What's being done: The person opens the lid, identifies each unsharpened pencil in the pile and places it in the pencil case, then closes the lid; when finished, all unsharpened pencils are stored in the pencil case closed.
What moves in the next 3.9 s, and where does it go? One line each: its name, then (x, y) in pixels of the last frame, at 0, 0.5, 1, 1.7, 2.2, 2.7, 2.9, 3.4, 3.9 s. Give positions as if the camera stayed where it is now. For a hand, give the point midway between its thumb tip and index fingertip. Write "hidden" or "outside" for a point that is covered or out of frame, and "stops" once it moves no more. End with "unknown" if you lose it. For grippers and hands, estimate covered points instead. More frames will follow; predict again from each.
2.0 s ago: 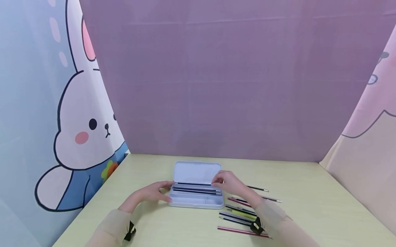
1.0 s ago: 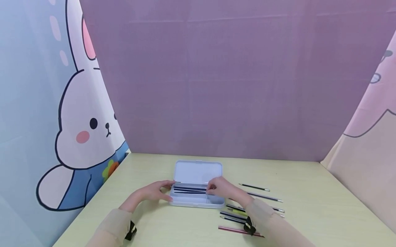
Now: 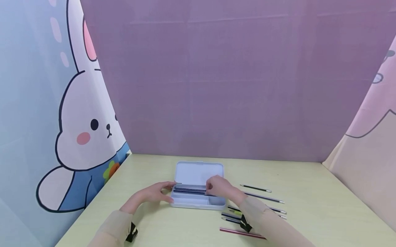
right hand: (205, 194) (207, 191) (210, 185) (228, 181) (240, 188) (251, 199) (254, 203) (259, 208) (261, 212)

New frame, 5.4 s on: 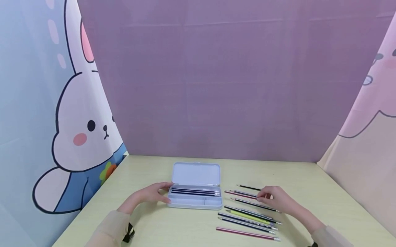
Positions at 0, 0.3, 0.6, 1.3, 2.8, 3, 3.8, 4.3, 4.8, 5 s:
red striped pencil: (248, 196) (241, 191) (234, 187) (220, 183) (195, 192) stops
right hand: (256, 200) (250, 194) (243, 191) (228, 187) (203, 192) (202, 194) (199, 195) (200, 195) (201, 192) (203, 190)

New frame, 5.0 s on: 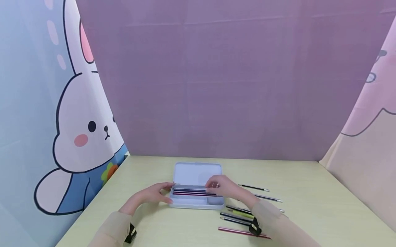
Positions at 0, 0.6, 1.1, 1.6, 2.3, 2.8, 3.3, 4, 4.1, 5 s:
black striped pencil: (251, 213) (251, 213) (251, 213) (251, 213) (251, 213) (251, 213) (251, 213) (251, 210) (251, 208) (241, 192)
right hand: (205, 190) (219, 191) (234, 195) (245, 203) (260, 215) (263, 218) (263, 219) (264, 216) (264, 214) (255, 196)

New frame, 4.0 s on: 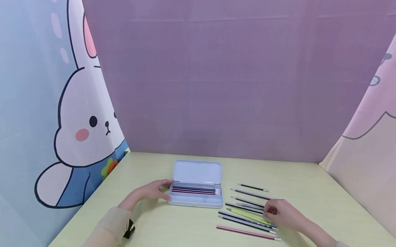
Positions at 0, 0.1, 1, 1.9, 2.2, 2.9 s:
black striped pencil: (250, 210) (250, 208) (241, 192) (225, 182) (218, 181) (203, 184)
right hand: (262, 216) (263, 214) (254, 196) (237, 185) (230, 184) (216, 186)

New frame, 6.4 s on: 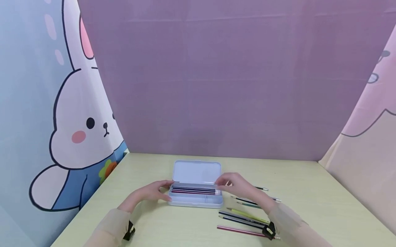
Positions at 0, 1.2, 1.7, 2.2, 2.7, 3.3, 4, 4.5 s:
dark blue striped pencil: (244, 219) (244, 219) (244, 219) (244, 219) (242, 226) (242, 226) (243, 221) (233, 203)

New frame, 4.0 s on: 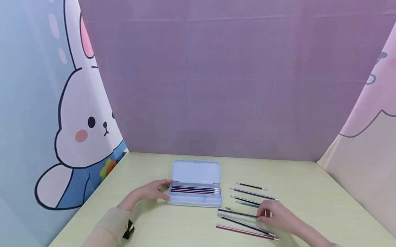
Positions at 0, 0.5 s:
dark blue striped pencil: (244, 214) (234, 197)
right hand: (256, 219) (248, 203)

